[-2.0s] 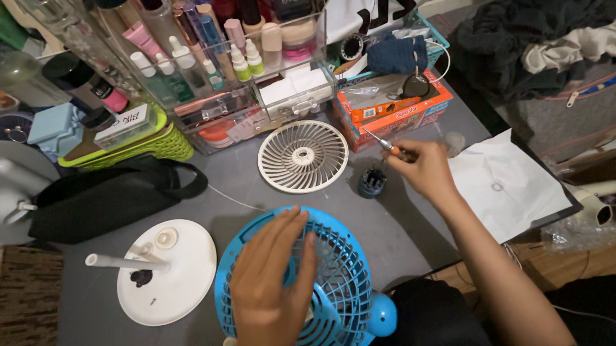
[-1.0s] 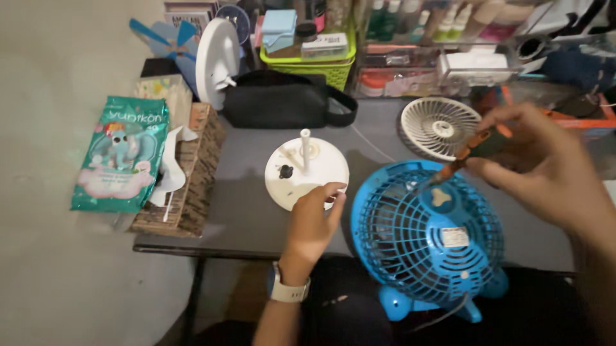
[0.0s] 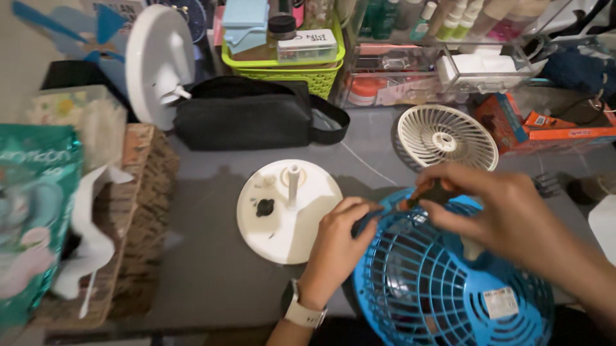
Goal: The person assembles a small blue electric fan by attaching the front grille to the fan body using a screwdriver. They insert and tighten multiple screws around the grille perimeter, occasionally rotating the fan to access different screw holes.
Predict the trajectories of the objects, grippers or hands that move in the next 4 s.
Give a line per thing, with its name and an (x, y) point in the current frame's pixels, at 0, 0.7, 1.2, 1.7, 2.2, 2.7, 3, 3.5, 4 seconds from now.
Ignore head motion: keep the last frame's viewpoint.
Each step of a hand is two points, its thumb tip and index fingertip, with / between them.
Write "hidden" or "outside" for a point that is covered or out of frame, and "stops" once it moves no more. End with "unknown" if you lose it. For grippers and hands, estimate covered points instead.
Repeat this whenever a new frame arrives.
orange and black screwdriver: (416, 199) (413, 198) (386, 223) hidden hidden hidden hidden hidden hidden
left hand: (375, 220)/(379, 206) (378, 218)/(381, 205) (384, 229)/(400, 208) (385, 230)/(403, 199) (385, 218)/(383, 192) (373, 223)/(373, 217) stops
right hand: (424, 213)/(418, 182) (428, 215)/(418, 181) (429, 247)/(411, 239) (435, 249)/(394, 226) (420, 220)/(417, 195) (455, 230)/(397, 195) (461, 250)/(394, 212) (480, 246)/(409, 205) (431, 217)/(416, 197)

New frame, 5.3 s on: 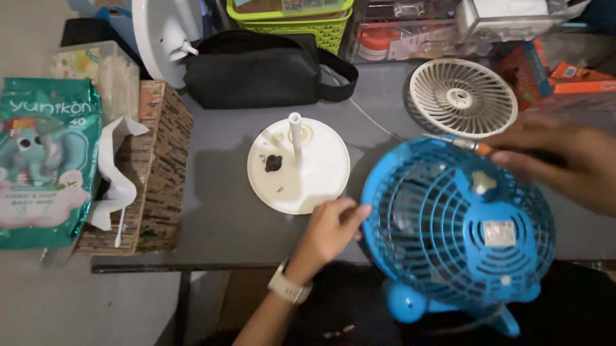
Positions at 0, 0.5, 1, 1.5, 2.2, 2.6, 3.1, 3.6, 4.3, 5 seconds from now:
blue electric fan: (457, 229) (458, 233) (455, 230) (456, 221) (468, 221) (464, 221) (460, 221) (458, 221) (453, 222) (461, 221)
orange and black screwdriver: (484, 150) (397, 194) hidden hidden hidden hidden hidden hidden hidden hidden
left hand: (369, 209)/(359, 222) (371, 228)/(370, 218) (368, 230)/(369, 221) (354, 210)/(351, 182) (380, 232)/(381, 198) (375, 241)/(379, 203) (378, 231)/(380, 211) (363, 230)/(370, 207) (363, 227)/(370, 207) (379, 239)/(375, 210)
right hand: (499, 164)/(482, 152) (412, 215)/(396, 192) (412, 249)/(375, 223) (394, 234)/(373, 215) (405, 234)/(397, 219) (411, 236)/(382, 228) (388, 234)/(414, 207) (415, 237)/(373, 223) (412, 231)/(375, 222) (396, 218)/(405, 210)

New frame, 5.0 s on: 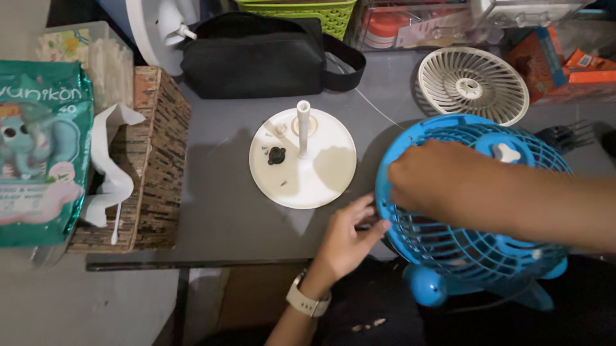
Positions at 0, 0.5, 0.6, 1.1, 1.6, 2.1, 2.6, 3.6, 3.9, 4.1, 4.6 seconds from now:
blue electric fan: (474, 204) (480, 209) (487, 207) (595, 235) outside (593, 228) (580, 230) (576, 233) (582, 237) (570, 228) (574, 229)
orange and black screwdriver: hidden (428, 205) (446, 210) (518, 326) (598, 342) (572, 304) (544, 291) (516, 266) (510, 261) (502, 249) (518, 259)
left hand: (389, 224)/(383, 195) (416, 228)/(415, 200) (418, 236)/(419, 204) (498, 316)/(475, 230) (531, 306)/(501, 230) (491, 269)/(478, 210) (484, 270)/(465, 204) (481, 268)/(464, 206) (491, 272)/(465, 205) (486, 264)/(460, 202) (487, 265)/(465, 205)
right hand: (407, 202)/(416, 194) (446, 217)/(471, 205) (461, 226)/(478, 211) (527, 343)/(533, 337) (566, 341)/(562, 318) (581, 343)/(596, 303) (555, 324)/(572, 295) (569, 314)/(545, 276) (562, 272)/(554, 264) (557, 275)/(561, 263) (587, 306)/(547, 275)

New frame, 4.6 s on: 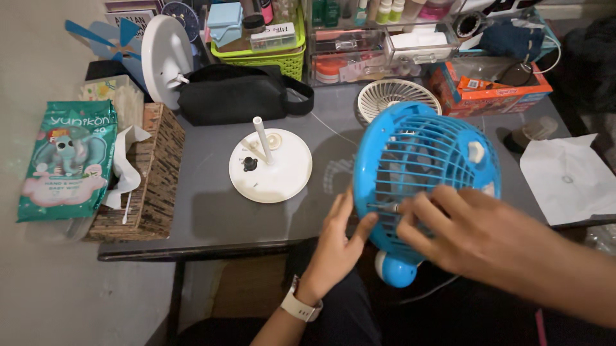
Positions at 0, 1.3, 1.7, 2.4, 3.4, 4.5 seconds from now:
right hand: (446, 235)/(414, 214) (432, 230)/(412, 210) (435, 232)/(422, 204) (429, 242)/(406, 222) (434, 231)/(416, 213) (437, 225)/(422, 193)

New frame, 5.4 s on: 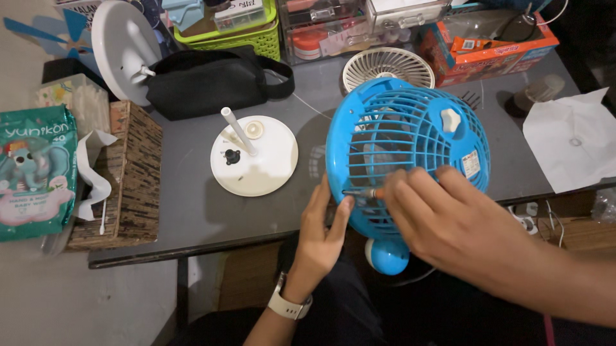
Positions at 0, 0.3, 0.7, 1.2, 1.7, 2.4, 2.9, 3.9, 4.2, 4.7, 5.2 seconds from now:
blue electric fan: (408, 160) (408, 161) (408, 161) (406, 161) (413, 161) (403, 162) (399, 187) (406, 188) (410, 192) (446, 147) (396, 164)
orange and black screwdriver: (377, 193) (375, 197) (373, 193) (375, 192) (526, 159) (512, 138) (518, 181) (507, 154) (501, 139) (586, 162) (370, 173)
left hand: (351, 197)/(343, 168) (353, 200)/(343, 169) (352, 200)/(344, 170) (352, 198)/(344, 167) (348, 200)/(338, 168) (333, 191)/(323, 164) (320, 191)/(311, 164) (375, 128)/(361, 105) (365, 126)/(358, 104) (369, 79)/(368, 65) (296, 90)/(341, 103)
right hand: (417, 208)/(403, 178) (412, 216)/(396, 203) (409, 210)/(393, 190) (417, 214)/(386, 185) (536, 172)/(527, 163) (491, 152)/(485, 144) (483, 210)/(491, 172) (489, 176)/(480, 168) (492, 157)/(476, 147) (487, 183)/(541, 164) (346, 191)/(376, 189)

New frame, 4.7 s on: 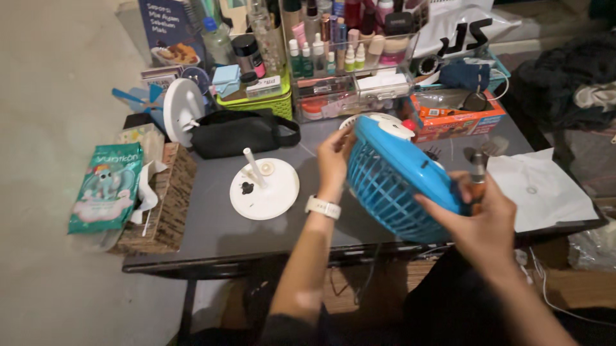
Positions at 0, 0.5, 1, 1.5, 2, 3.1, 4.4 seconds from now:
blue electric fan: (404, 181) (375, 195) (369, 185) (375, 185) (381, 195) (448, 183) (392, 204)
orange and black screwdriver: (477, 185) (347, 194) (335, 176) (413, 182) (431, 201) hidden (383, 243)
left hand: (355, 135)/(355, 126) (306, 142)/(340, 153) (320, 140)/(334, 139) (293, 221)/(292, 220) (278, 209)/(278, 213) (365, 156)/(364, 141) (337, 164)/(350, 166)
right hand: (423, 200)/(452, 186) (332, 208)/(350, 205) (322, 192)/(338, 187) (376, 195)/(406, 198) (392, 216)/(416, 213) (488, 205)/(512, 198) (377, 251)/(388, 239)

